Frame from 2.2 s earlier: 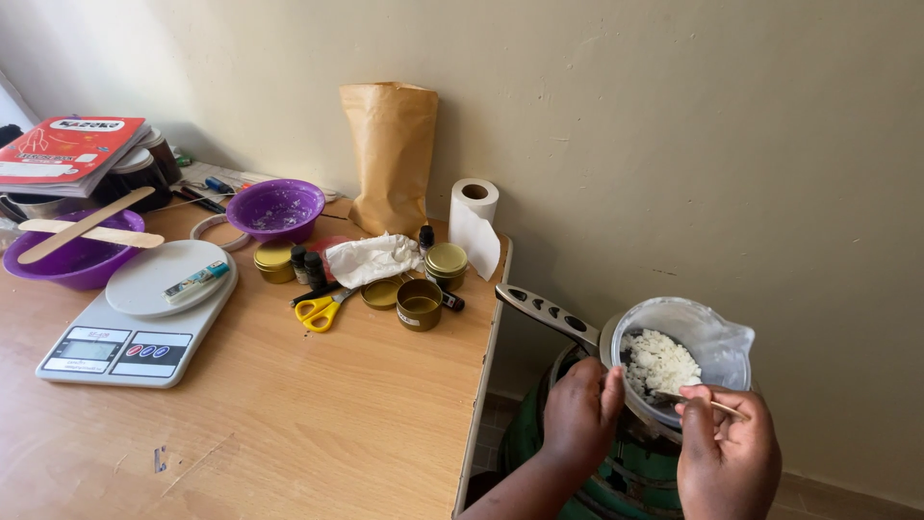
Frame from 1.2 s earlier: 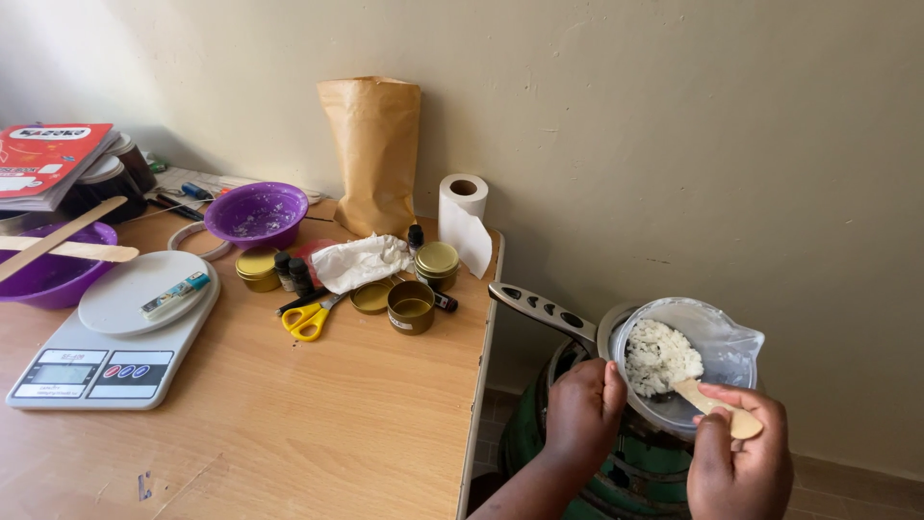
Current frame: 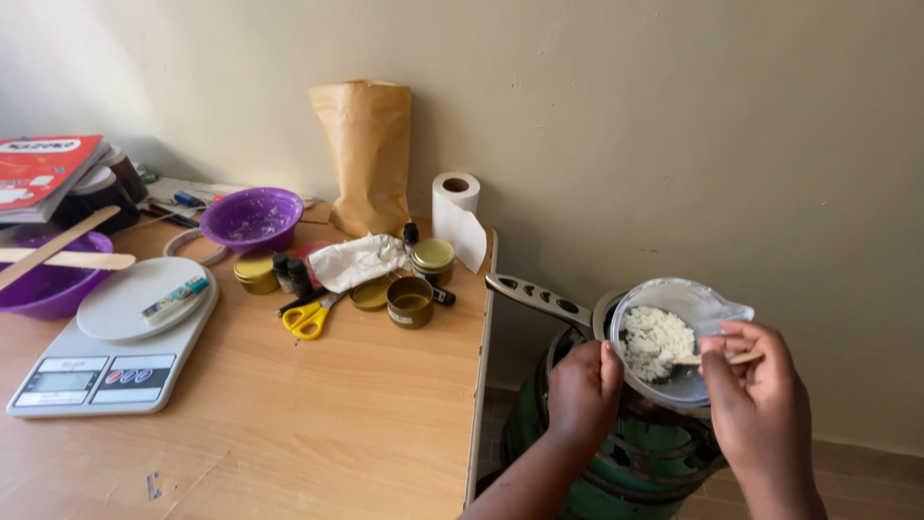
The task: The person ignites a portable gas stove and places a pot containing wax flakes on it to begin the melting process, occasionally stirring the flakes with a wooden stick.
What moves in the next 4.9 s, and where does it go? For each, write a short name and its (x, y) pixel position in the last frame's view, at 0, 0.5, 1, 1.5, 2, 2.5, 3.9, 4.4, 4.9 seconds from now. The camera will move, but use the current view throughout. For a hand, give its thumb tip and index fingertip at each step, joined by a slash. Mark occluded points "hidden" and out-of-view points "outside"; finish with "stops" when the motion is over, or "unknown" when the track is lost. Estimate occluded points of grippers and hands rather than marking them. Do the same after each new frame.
clear plastic measuring jug: (676, 342) (672, 340) (670, 324) (686, 326) stops
flat wooden stirring stick: (716, 358) (722, 323) (727, 330) (746, 324) (696, 328) (750, 334) (689, 343) (702, 350) (703, 340)
left hand: (607, 346)/(605, 382) (608, 342)/(602, 381) (614, 340)/(611, 352) (627, 348)/(615, 344) (625, 348)/(614, 353) (627, 350)/(618, 347) (632, 351)/(618, 355) stops
right hand: (709, 350)/(717, 333) (732, 295)/(735, 297) (751, 338)/(755, 307) (777, 320)/(756, 318) (704, 325)/(688, 327) (764, 323)/(752, 336) (714, 331)/(688, 329) (725, 341)/(691, 345) (723, 338)/(700, 338)

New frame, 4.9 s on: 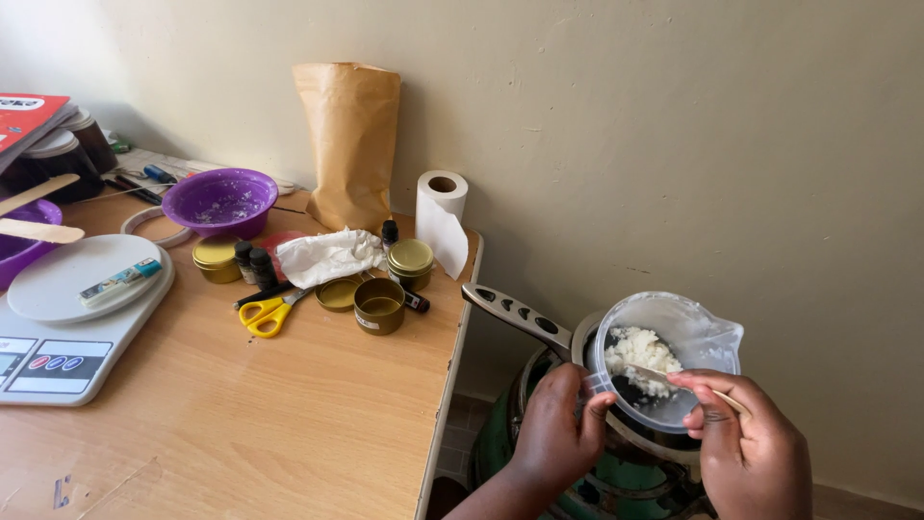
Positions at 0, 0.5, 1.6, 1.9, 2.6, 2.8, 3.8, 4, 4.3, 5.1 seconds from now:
flat wooden stirring stick: (686, 386) (738, 389) (722, 412) (704, 400) (719, 388) (735, 390) (688, 376) (694, 380) (720, 386) (675, 387)
left hand: (608, 391)/(591, 396) (609, 392)/(592, 397) (615, 395)/(592, 392) (610, 394)/(595, 390) (610, 391)/(600, 385) (616, 395)/(602, 383) (614, 394)/(598, 379) (612, 390)/(595, 376) (603, 387)/(593, 379) (604, 398)/(590, 394)
right hand: (707, 386)/(682, 383) (756, 383)/(750, 390) (741, 387)/(775, 372) (700, 386)/(708, 397) (723, 379)/(735, 386) (766, 380)/(773, 386) (715, 378)/(719, 379) (724, 373)/(726, 380) (747, 381)/(754, 383) (705, 378)/(691, 361)

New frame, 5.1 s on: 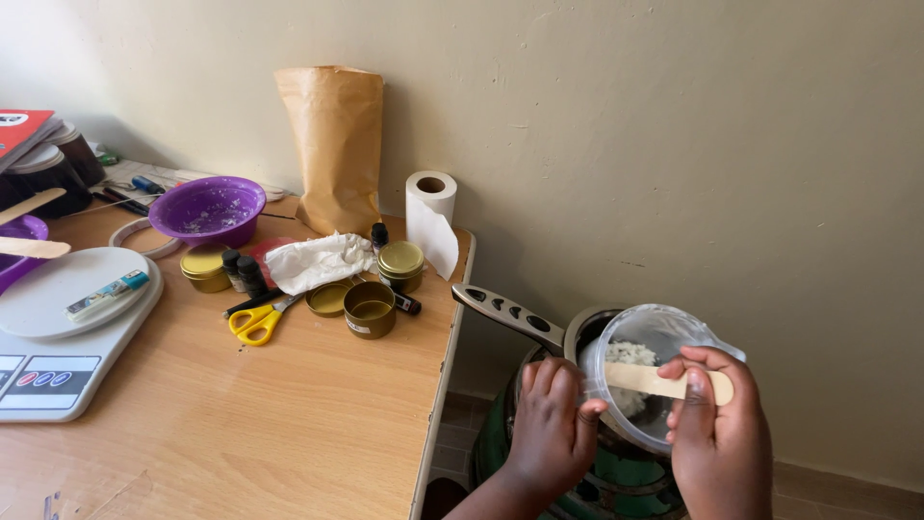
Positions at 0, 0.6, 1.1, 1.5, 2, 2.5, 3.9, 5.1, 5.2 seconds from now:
clear plastic measuring jug: (664, 371) (663, 366) (654, 358) (646, 349) (651, 355) (654, 359) (652, 359) (659, 369) (659, 370)
flat wooden stirring stick: (667, 383) (721, 378) (657, 391) (668, 385) (712, 392) (678, 375) (681, 381) (702, 387) (710, 387)
right hand: (697, 373)/(683, 355) (778, 376)/(769, 360) (684, 375)/(654, 378) (695, 375)/(662, 375) (739, 380)/(750, 366) (683, 369)/(675, 358) (717, 368)/(710, 380) (721, 372)/(706, 376) (739, 373)/(711, 368)

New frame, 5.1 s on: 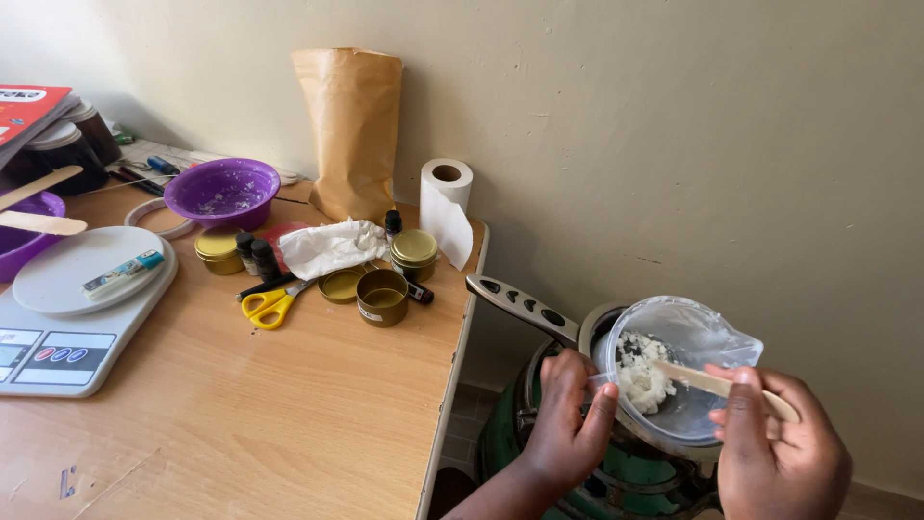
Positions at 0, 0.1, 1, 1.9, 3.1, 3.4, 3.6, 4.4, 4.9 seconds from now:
flat wooden stirring stick: (725, 389) (733, 388) (705, 378) (712, 379) (694, 402) (700, 396) (696, 394) (726, 390) (726, 393)
right hand: (747, 373)/(730, 377) (765, 376)/(735, 369) (733, 369)/(712, 364) (730, 368)/(711, 363) (717, 407)/(681, 398) (729, 407)/(688, 393) (734, 406)/(689, 390) (721, 396)/(723, 382) (754, 414)/(716, 370)

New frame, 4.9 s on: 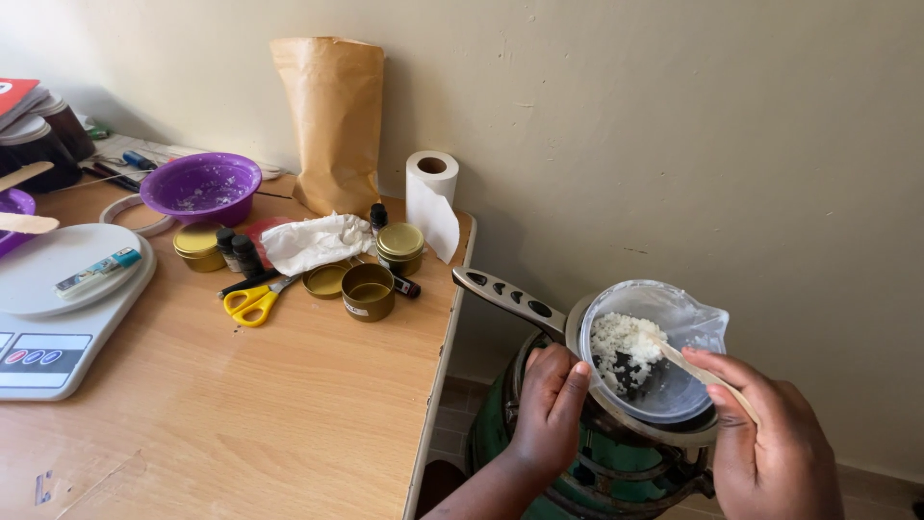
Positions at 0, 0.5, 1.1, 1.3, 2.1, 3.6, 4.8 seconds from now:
flat wooden stirring stick: (707, 378) (712, 369) (674, 359) (666, 369) (669, 396) (697, 374) (695, 362)
right hand: (735, 398)/(698, 356) (733, 386)/(702, 364) (704, 362)/(676, 358) (693, 364)/(664, 364) (685, 388)/(658, 386) (708, 376)/(724, 372) (713, 369)/(720, 354)

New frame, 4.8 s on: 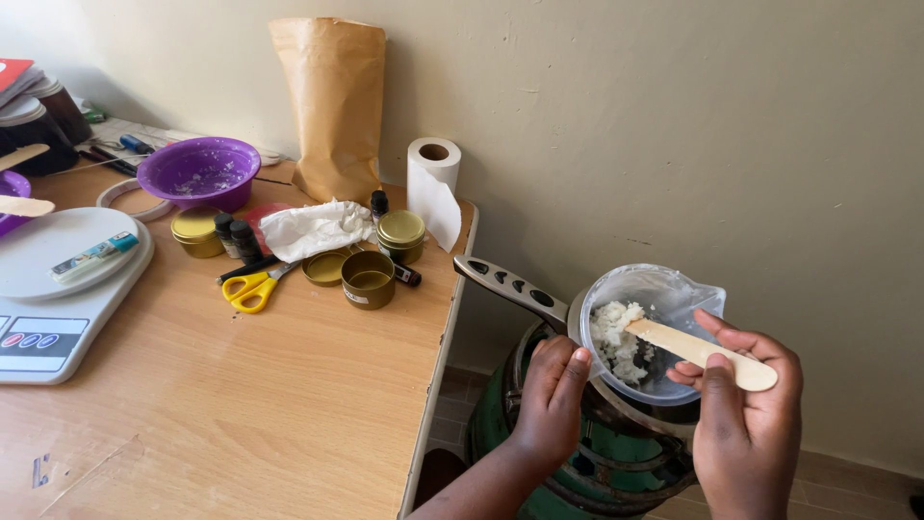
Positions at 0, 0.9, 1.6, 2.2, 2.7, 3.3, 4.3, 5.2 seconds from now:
clear plastic measuring jug: (650, 334) (649, 325) (659, 327) (656, 322) (667, 344) (662, 339) stops
flat wooden stirring stick: (700, 352) (707, 352) (682, 367) (666, 364) (715, 362) (674, 386) (699, 393) (700, 366)
left hand: (581, 351)/(578, 380) (592, 348)/(578, 344) (587, 353)/(588, 362) (583, 356)/(587, 368) (581, 357)/(585, 377) (614, 369)/(587, 382) (615, 370)/(590, 385) (592, 357)/(591, 390)
right hand: (719, 359)/(726, 344) (724, 351)/(708, 350) (723, 356)/(695, 346) (694, 356)/(657, 347) (762, 355)/(726, 350) (671, 367)/(656, 366) (707, 374)/(695, 376) (721, 369)/(726, 357)

